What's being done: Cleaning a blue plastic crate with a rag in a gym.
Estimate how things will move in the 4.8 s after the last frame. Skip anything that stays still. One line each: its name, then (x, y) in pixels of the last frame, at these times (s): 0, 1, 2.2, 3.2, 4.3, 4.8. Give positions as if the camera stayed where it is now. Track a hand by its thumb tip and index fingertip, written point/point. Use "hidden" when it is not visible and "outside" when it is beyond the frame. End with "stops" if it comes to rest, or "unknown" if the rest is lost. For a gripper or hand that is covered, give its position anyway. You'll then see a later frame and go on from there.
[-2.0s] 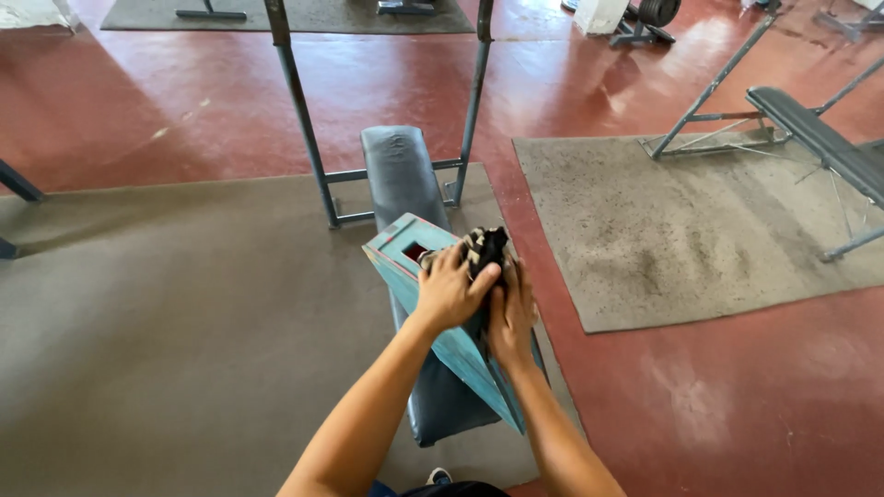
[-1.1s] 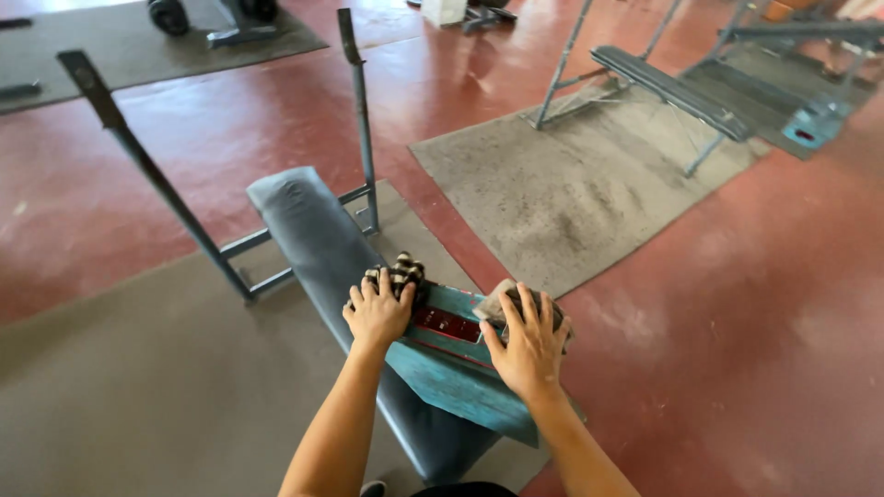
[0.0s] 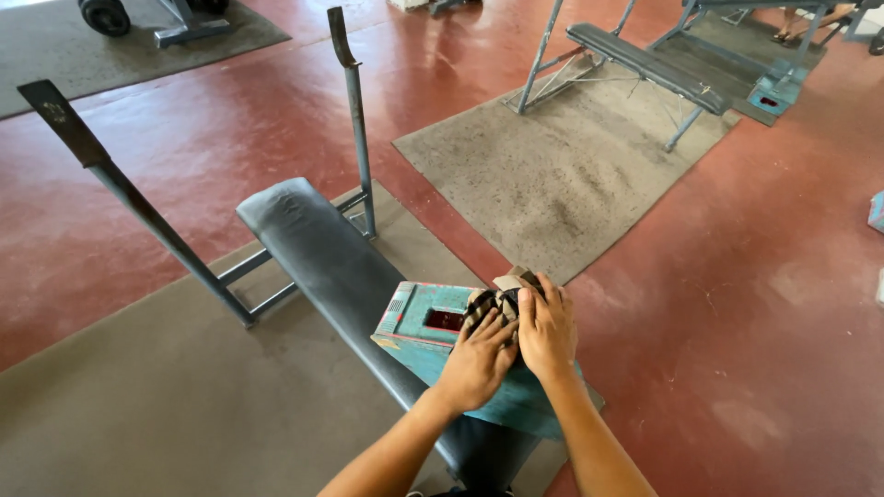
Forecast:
teal box with a red handle slot: (477, 356) (517, 386) (513, 382) (536, 356) (521, 332) (548, 313)
black and tan striped rag: (489, 309) (458, 330) (561, 368) (488, 335) (501, 286) (498, 323)
grey-brown rag: (528, 287) (536, 340) (617, 366) (609, 338) (559, 286) (567, 269)
left hand: (511, 353)/(515, 322) (466, 338)/(436, 320) (572, 392)/(574, 353) (496, 365)/(486, 332) (510, 314)/(489, 280) (529, 345)/(510, 328)
right hand: (522, 296)/(524, 287) (509, 356)/(495, 312) (598, 361)/(628, 333) (590, 331)/(598, 318) (536, 321)/(522, 281) (555, 292)/(545, 261)

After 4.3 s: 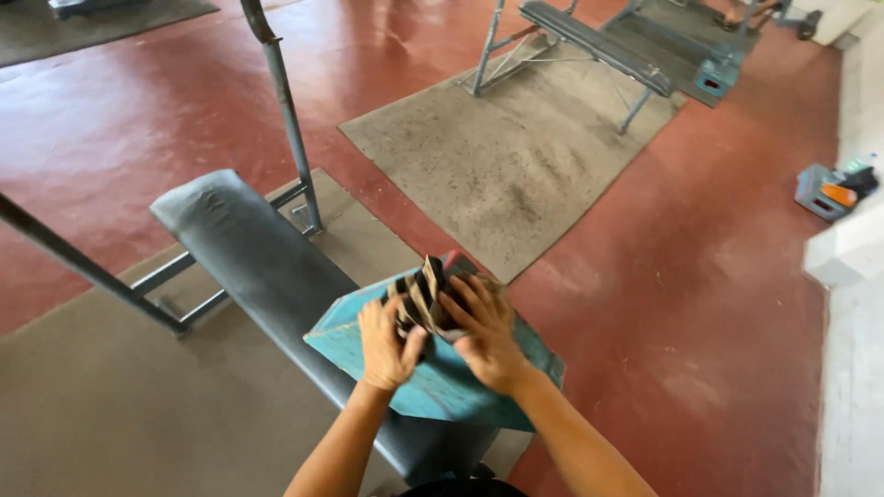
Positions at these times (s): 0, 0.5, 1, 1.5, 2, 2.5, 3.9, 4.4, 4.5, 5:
teal box with a red handle slot: (439, 352) (471, 326) (463, 331) (443, 305) (427, 288) (422, 285) (423, 290) (457, 341) (461, 339) (456, 329)
black and tan striped rag: (418, 300) (430, 331) (393, 281) (396, 284) (398, 351) (426, 360) (459, 332) (470, 245) (472, 240) (443, 233)
grey-brown rag: (478, 300) (492, 276) (477, 282) (475, 261) (469, 254) (468, 255) (470, 261) (492, 316) (495, 287) (516, 304)
left hand: (429, 330)/(406, 293) (464, 351)/(443, 334) (428, 293)/(415, 288) (425, 290)/(418, 292) (410, 333)/(402, 347) (435, 361)/(421, 353) (480, 356)/(449, 313) (479, 258)/(464, 247) (480, 252)/(465, 247) (454, 242)/(436, 238)
right hand: (452, 341)/(439, 295) (479, 302)/(468, 268) (470, 303)/(460, 274) (467, 277)/(461, 250) (455, 270)/(457, 244) (455, 271)/(454, 249) (468, 272)/(452, 253) (479, 349)/(471, 309) (481, 307)/(482, 272) (514, 281)/(508, 283)

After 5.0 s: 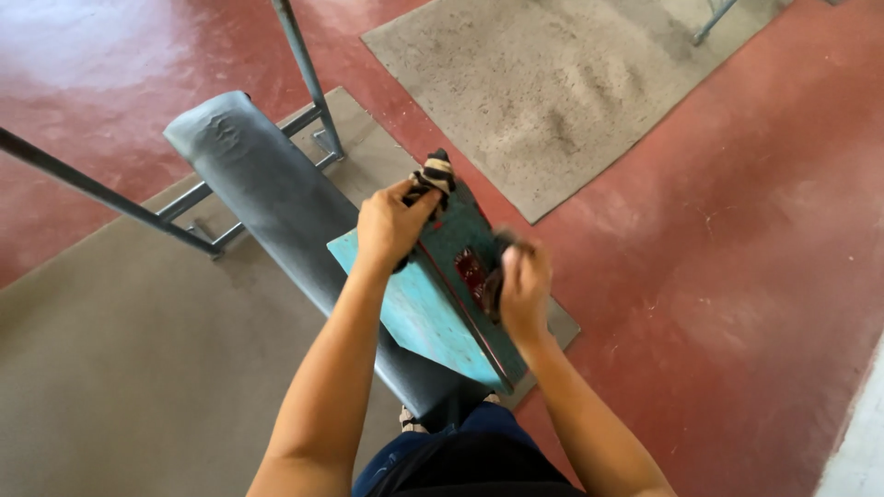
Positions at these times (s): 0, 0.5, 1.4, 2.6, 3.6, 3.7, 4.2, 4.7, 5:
teal box with a red handle slot: (439, 293) (412, 284) (424, 298) (395, 245) (395, 235) (397, 240) (402, 253) stops
black and tan striped rag: (431, 186) (352, 179) (348, 164) (381, 268) (318, 165) (331, 187) (439, 297) (457, 303) (423, 282)
grey-brown rag: (504, 272) (474, 293) (414, 201) (382, 195) (392, 186) (391, 189) (393, 205) (403, 209) (401, 205)
left hand: (441, 198)/(425, 191) (358, 183)/(351, 183) (359, 175)/(353, 175) (413, 285)/(383, 262) (349, 183)/(336, 168) (365, 209)/(352, 190) (485, 314)/(469, 301) (467, 335)/(479, 307) (458, 289)/(437, 264)
right hand: (503, 248)/(499, 247) (453, 296)/(477, 283) (410, 222)/(411, 201) (387, 221)/(377, 199) (390, 213)/(384, 194) (392, 215)/(388, 197) (402, 215)/(386, 205) (414, 212)/(392, 210) (416, 210)/(391, 197)

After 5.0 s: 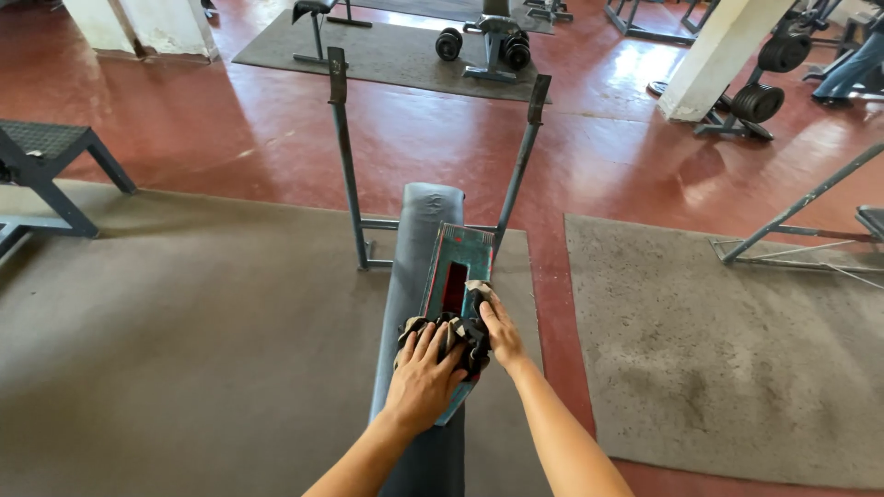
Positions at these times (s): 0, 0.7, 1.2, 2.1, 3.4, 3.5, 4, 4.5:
teal box with a red handle slot: (453, 315) (450, 327) (440, 317) (440, 309) (429, 299) (428, 299) (443, 306) (458, 310)
black and tan striped rag: (445, 342) (441, 303) (428, 290) (427, 290) (389, 286) (390, 284) (408, 292) (425, 301)
grey-brown rag: (479, 294) (475, 326) (459, 280) (462, 251) (431, 242) (431, 235) (471, 243) (471, 350)
left hand: (463, 370)/(464, 338) (446, 332)/(439, 303) (426, 326)/(428, 302) (423, 322)/(424, 298) (392, 318)/(388, 293) (393, 314)/(392, 295) (413, 319)/(409, 299) (426, 329)/(422, 306)
right hand: (485, 303)/(478, 287) (469, 339)/(475, 314) (453, 294)/(461, 274) (452, 264)/(461, 243) (425, 253)/(426, 231) (425, 244)/(426, 228) (459, 254)/(473, 231) (445, 373)/(443, 350)

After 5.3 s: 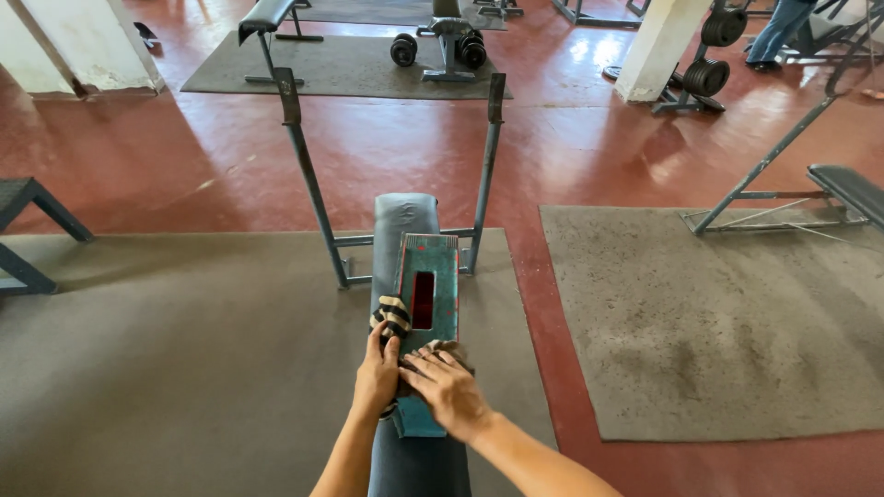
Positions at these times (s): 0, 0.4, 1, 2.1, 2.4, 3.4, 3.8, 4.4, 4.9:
teal box with a red handle slot: (425, 329) (428, 332) (441, 319) (450, 311) (449, 324) (456, 340) (412, 344) (213, 379) (153, 319)
black and tan striped rag: (389, 319) (394, 329) (429, 272) (447, 222) (435, 257) (425, 388) (367, 412) outside (65, 336)
grey-brown rag: (437, 360) (427, 313) (451, 309) (453, 304) (463, 309) (445, 348) (395, 347) (228, 361) (153, 308)
left hand: (393, 343)/(384, 324) (396, 352)/(398, 331) (434, 283)/(423, 259) (450, 220)/(450, 217) (443, 272)/(430, 255) (440, 418)/(422, 383) (365, 419)/(373, 389) outside (35, 350)/(56, 331)
right hand: (417, 379)/(399, 366) (416, 328)/(433, 287) (441, 319)/(453, 290) (443, 312)/(453, 288) (455, 320)/(463, 296) (420, 342)/(460, 293) (382, 348)/(404, 297) (187, 339)/(222, 338) (94, 284)/(129, 306)

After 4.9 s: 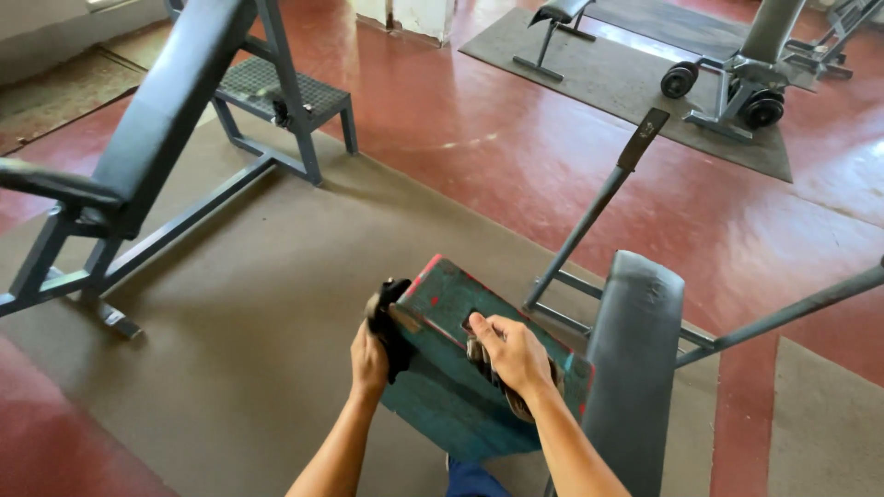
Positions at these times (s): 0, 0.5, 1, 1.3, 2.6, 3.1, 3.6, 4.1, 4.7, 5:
teal box with a red handle slot: (481, 362) (523, 238) (491, 132) (491, 91) (471, 17) outside outside outside outside outside
black and tan striped rag: (389, 320) (425, 213) (414, 125) (417, 89) outside outside outside outside outside outside
grey-brown rag: (508, 373) (544, 248) (506, 133) (512, 93) (486, 19) outside outside outside outside outside
left hand: (369, 324)/(383, 309) (405, 215)/(422, 223) (399, 120)/(404, 121) (407, 87)/(409, 86) outside outside outside outside outside outside
right hand: (471, 319)/(477, 348) (500, 218)/(514, 245) (500, 99)/(508, 134) (511, 60)/(514, 96) (465, 9)/(469, 23) outside outside outside outside outside

